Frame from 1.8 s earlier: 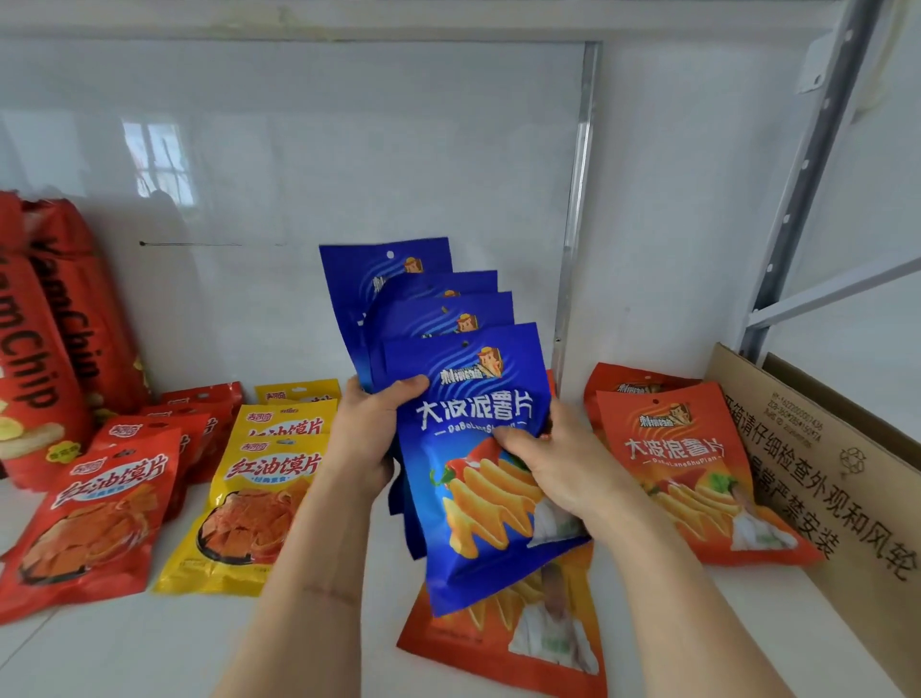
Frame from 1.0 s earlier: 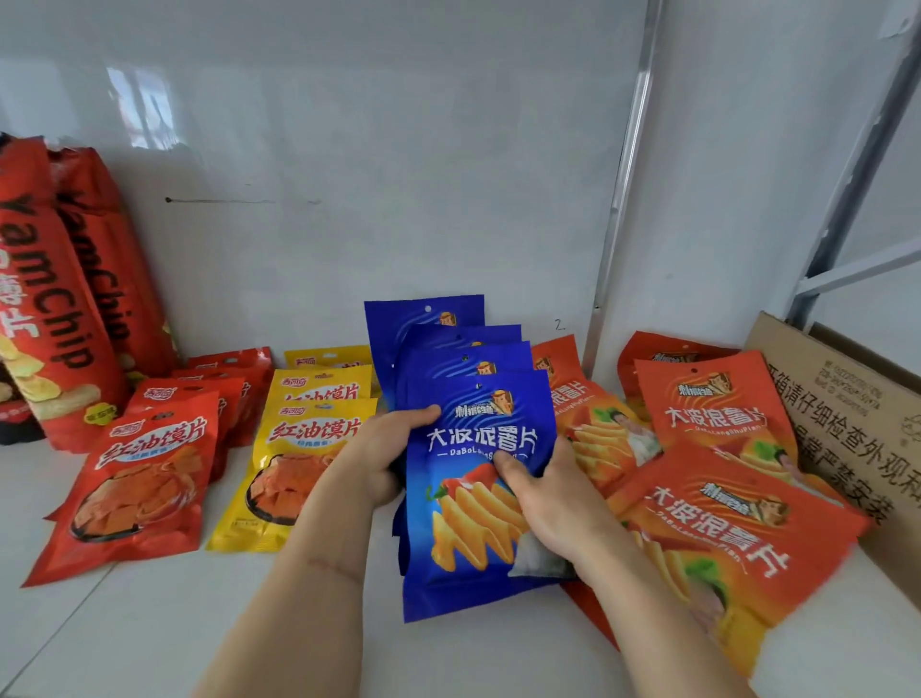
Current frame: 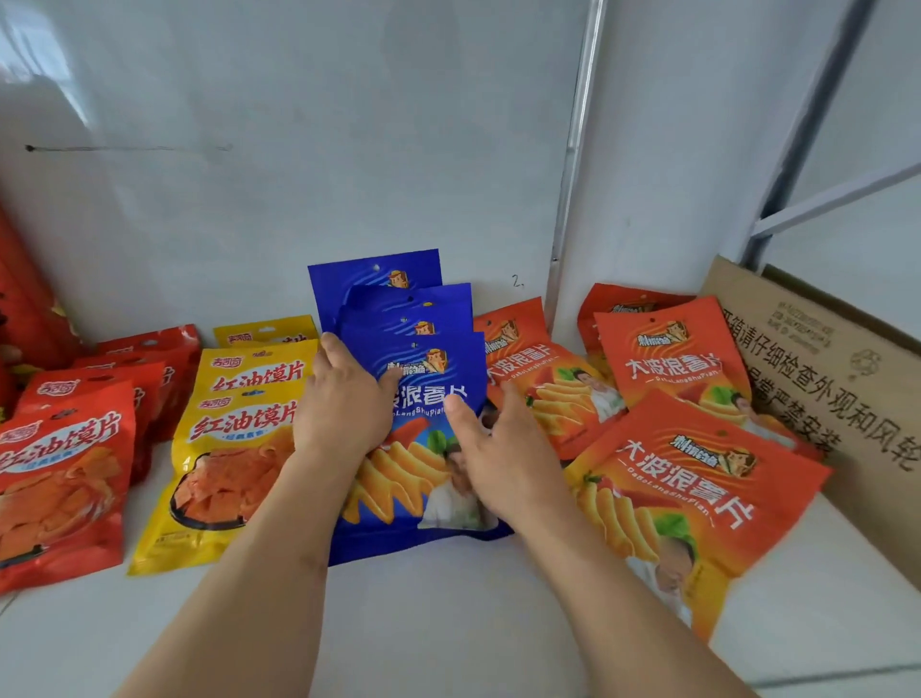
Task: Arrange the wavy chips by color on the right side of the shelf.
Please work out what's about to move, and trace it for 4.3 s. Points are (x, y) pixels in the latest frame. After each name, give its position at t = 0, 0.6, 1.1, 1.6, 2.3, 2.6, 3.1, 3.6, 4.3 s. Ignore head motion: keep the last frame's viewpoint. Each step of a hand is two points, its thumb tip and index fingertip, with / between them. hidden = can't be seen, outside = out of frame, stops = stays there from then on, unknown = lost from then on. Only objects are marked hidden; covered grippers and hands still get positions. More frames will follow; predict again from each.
stack of blue wavy chip bags: (410, 417) (432, 455) (419, 447) stops
orange wavy chip bag: (684, 504) (662, 530) (666, 520) (619, 442) (519, 391) (508, 384) (516, 350) (472, 328) (534, 250)
orange wavy chip bag: (547, 381) (547, 381) (547, 381) (547, 381) (602, 386) (592, 385) (745, 268) (812, 261) (600, 383)
left hand: (402, 362)/(325, 328) (503, 358)/(452, 311) (650, 464)/(561, 416) (550, 367)/(542, 383) (443, 351)/(460, 370) (430, 352)/(452, 369) (436, 336)/(457, 340) (401, 325)/(400, 321) (526, 323)/(532, 328)
right hand: (439, 390)/(478, 378) (671, 427)/(682, 409) (733, 393)/(728, 388) (799, 303)/(749, 317) (573, 355)/(603, 336) (576, 367)/(599, 351) (727, 286)/(718, 298) (784, 298)/(775, 294) (609, 361)/(617, 378)

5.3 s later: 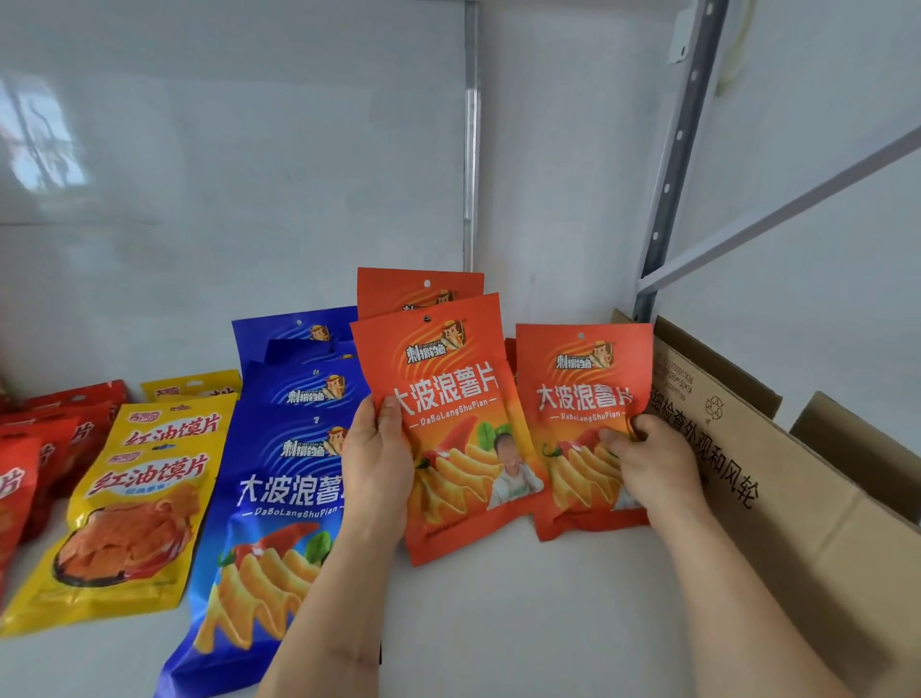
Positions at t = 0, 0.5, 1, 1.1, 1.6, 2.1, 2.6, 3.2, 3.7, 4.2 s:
orange wavy chip bag: (417, 299) (406, 292) (435, 293) (433, 294) (424, 298) (410, 301) (392, 302) (403, 301) (429, 288) (439, 298)
orange wavy chip bag: (449, 425) (439, 416) (438, 339) (435, 340) (430, 341) (419, 344) (405, 344) (423, 337) (452, 322) (469, 323)
orange wavy chip bag: (587, 425) (668, 338) (507, 475) (505, 476) (499, 474) (487, 471) (477, 463) (467, 388) (472, 374) (494, 364)
orange wavy chip bag: (511, 357) (511, 357) (511, 357) (511, 357) (558, 391) (551, 393) (643, 316) (541, 499) (562, 496) (559, 508)
left hand: (386, 391)/(387, 382) (375, 391)/(385, 387) (399, 390)/(421, 383) (398, 386)/(423, 384) (422, 397)/(431, 397) (414, 398)/(421, 397) (402, 397)/(411, 398) (409, 382)/(426, 386) (502, 448)/(444, 368) (472, 409)/(463, 387)
right hand: (602, 425)/(605, 433) (666, 358)/(696, 350) (514, 461)/(519, 430) (511, 462)/(516, 429) (563, 368)/(571, 386) (543, 407)/(562, 418) (667, 323)/(675, 333) (540, 468)/(560, 473) (543, 465)/(559, 477) (547, 456)/(556, 435)

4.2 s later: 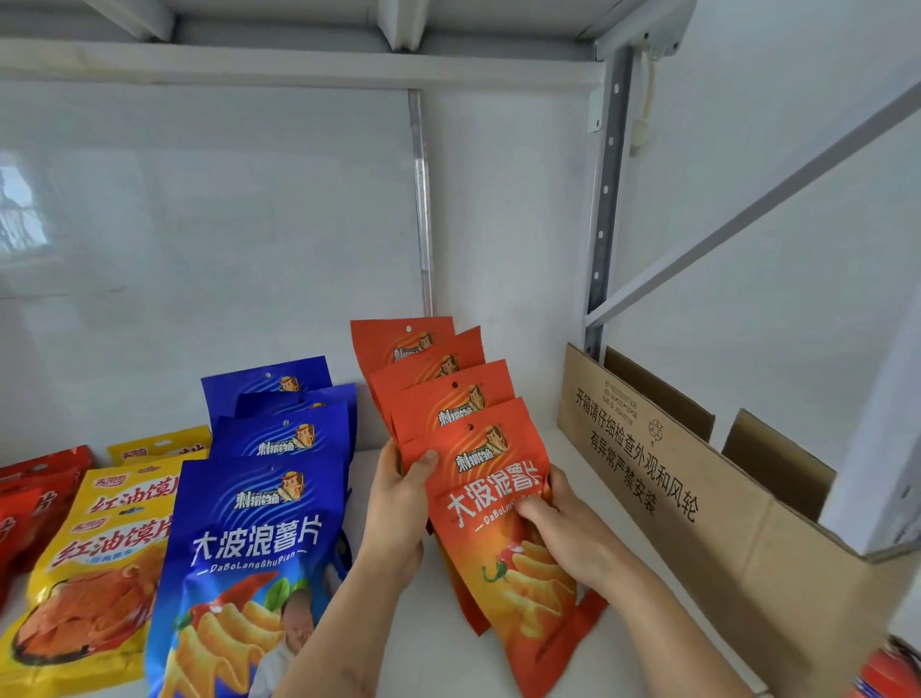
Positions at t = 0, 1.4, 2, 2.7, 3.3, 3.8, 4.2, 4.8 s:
stack of blue wavy chip bags: (252, 540) (252, 540) (252, 540) (252, 540) (252, 540) (252, 540) (283, 545) (296, 529)
orange wavy chip bag: (401, 344) (495, 368) stops
orange wavy chip bag: (429, 367) (502, 388) (494, 385) stops
orange wavy chip bag: (455, 403) (515, 408) (506, 401) stops
orange wavy chip bag: (511, 535) (549, 510) (541, 518) (542, 517) (542, 513) (552, 509) stops
left hand: (436, 448)/(427, 428) (510, 425)/(495, 420) (495, 438)/(469, 437) (504, 459)/(472, 456) (487, 442)/(442, 443) (248, 496)/(176, 474) (249, 495)/(211, 485) (266, 457)/(259, 472)
right hand: (507, 488)/(516, 467) (548, 434)/(564, 426) (546, 415)/(577, 407) (544, 458)/(568, 448) (546, 445)/(589, 427) (333, 492)/(380, 463) (291, 496)/(328, 479) (309, 477)/(334, 472)

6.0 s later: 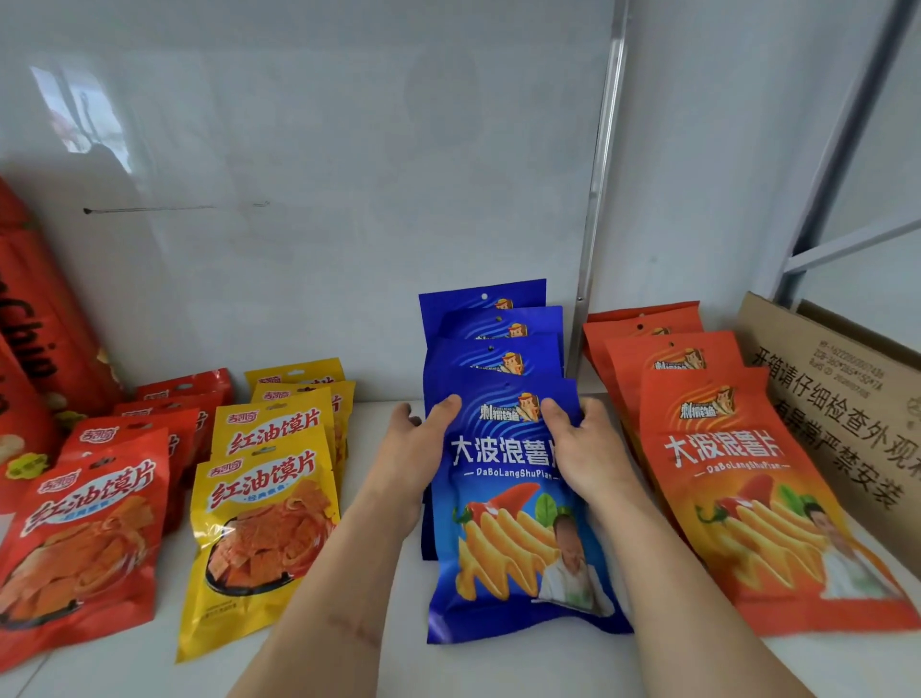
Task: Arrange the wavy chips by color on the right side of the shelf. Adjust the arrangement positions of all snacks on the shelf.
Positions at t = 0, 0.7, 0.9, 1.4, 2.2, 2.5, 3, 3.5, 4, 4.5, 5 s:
stack of blue wavy chip bags: (511, 468) (500, 454) (499, 450) (504, 464) stops
stack of yellow snack packets: (269, 501) (269, 501) (269, 501) (269, 501) (295, 498) (303, 484) (320, 484) (327, 484) (312, 485) (325, 480) (282, 488)
left hand: (455, 388)/(426, 401) (471, 433)/(444, 423) (470, 435)/(441, 425) (430, 403)/(382, 386) (273, 446)/(253, 443) (282, 421)/(271, 423) (292, 398)/(277, 399) (283, 357)/(291, 376) (298, 428)/(292, 424) (316, 439)/(309, 421) (156, 420)/(128, 382)
right hand: (546, 395)/(559, 405) (511, 448)/(553, 432) (509, 449)/(553, 433) (509, 446)/(555, 429) (299, 472)/(347, 451) (310, 456)/(348, 446) (330, 447)/(379, 429) (338, 423)/(373, 402) (323, 471)/(370, 448) (319, 484)/(374, 458) (280, 481)/(334, 451)

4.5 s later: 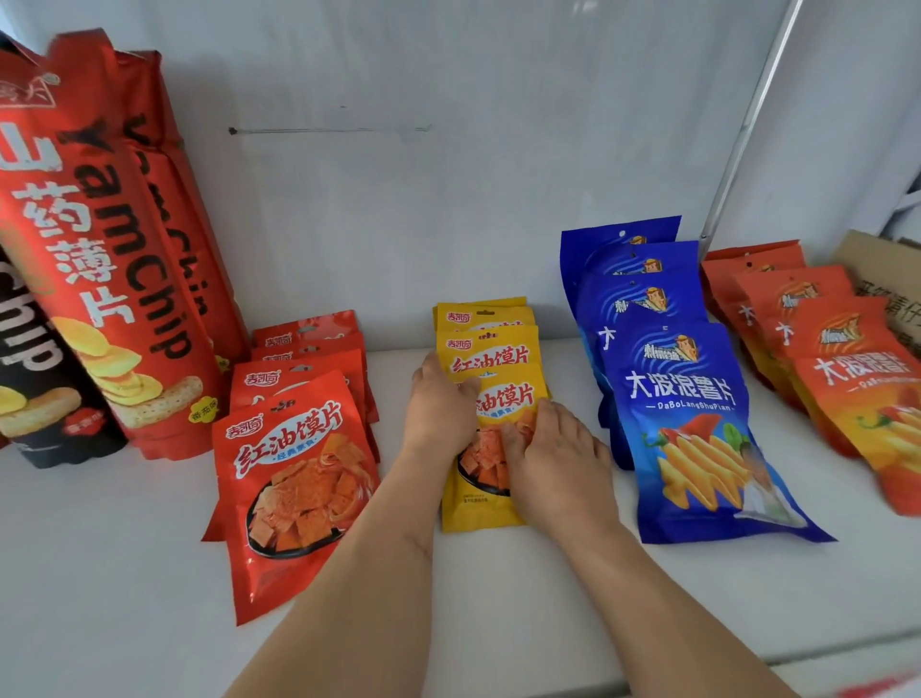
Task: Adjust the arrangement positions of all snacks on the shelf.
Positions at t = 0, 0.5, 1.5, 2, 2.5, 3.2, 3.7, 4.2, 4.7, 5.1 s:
stack of yellow snack packets: (492, 414) (492, 413) (517, 418) stops
stack of red snack packets: (295, 461) (303, 450) (326, 446) (344, 434) (346, 443) (366, 443) (360, 437) (372, 425) (360, 426) (353, 420)
left hand: (471, 377)/(451, 362) (367, 355)/(319, 319) (295, 369)/(279, 371) (313, 367)/(311, 371) (319, 354)/(305, 360) (317, 346)/(318, 352) (314, 348)/(304, 355) (346, 377)/(329, 360) (278, 398)/(245, 383) (20, 406)/(50, 401)
right hand: (511, 415)/(541, 392) (504, 409)/(530, 382) (331, 421)/(387, 394) (350, 412)/(399, 387) (342, 428)/(398, 391) (338, 365)/(418, 361) (343, 394)/(421, 354) (359, 435)/(414, 402) (360, 430)/(398, 419) (217, 433)/(268, 394)

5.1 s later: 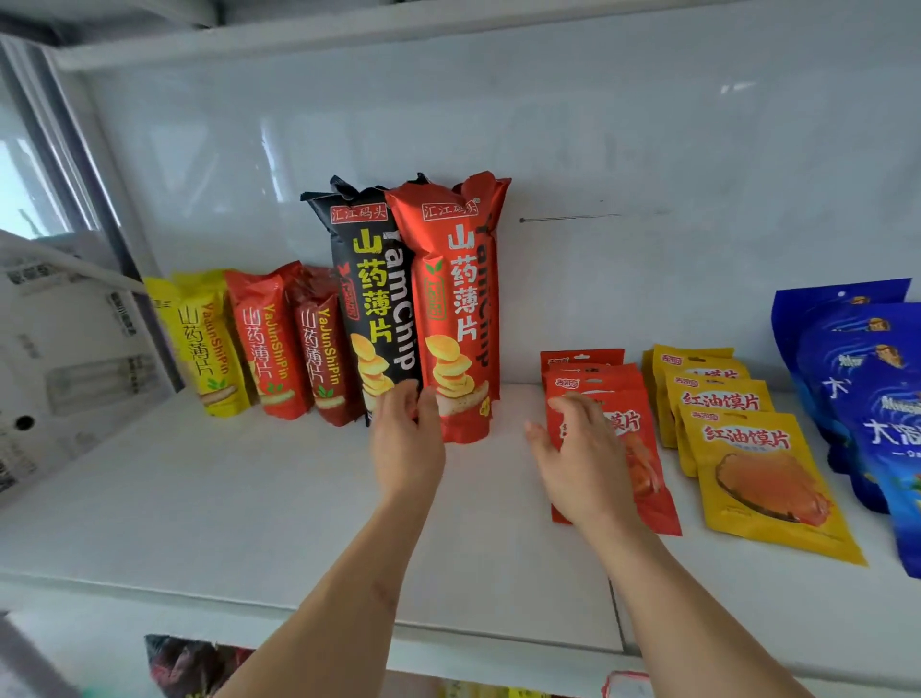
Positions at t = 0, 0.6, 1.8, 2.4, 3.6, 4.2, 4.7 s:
tall black YamChip bag: (374, 302) (369, 308) (376, 312) (379, 312) (387, 309) stops
tall red YamChip bag: (453, 309) (451, 308) (461, 315) (463, 315) (485, 311) (501, 315) (498, 314)
left hand: (422, 386)/(423, 387) (364, 291)/(314, 270) (382, 222)/(350, 162) (376, 234)/(364, 183) (413, 387)/(356, 364) (409, 390)/(378, 365) (407, 397)/(379, 368)
right hand: (530, 419)/(553, 399) (413, 290)/(492, 260) (413, 203)/(440, 175) (417, 203)/(443, 180) (426, 402)/(488, 369) (444, 409)/(497, 375) (437, 411)/(503, 377)

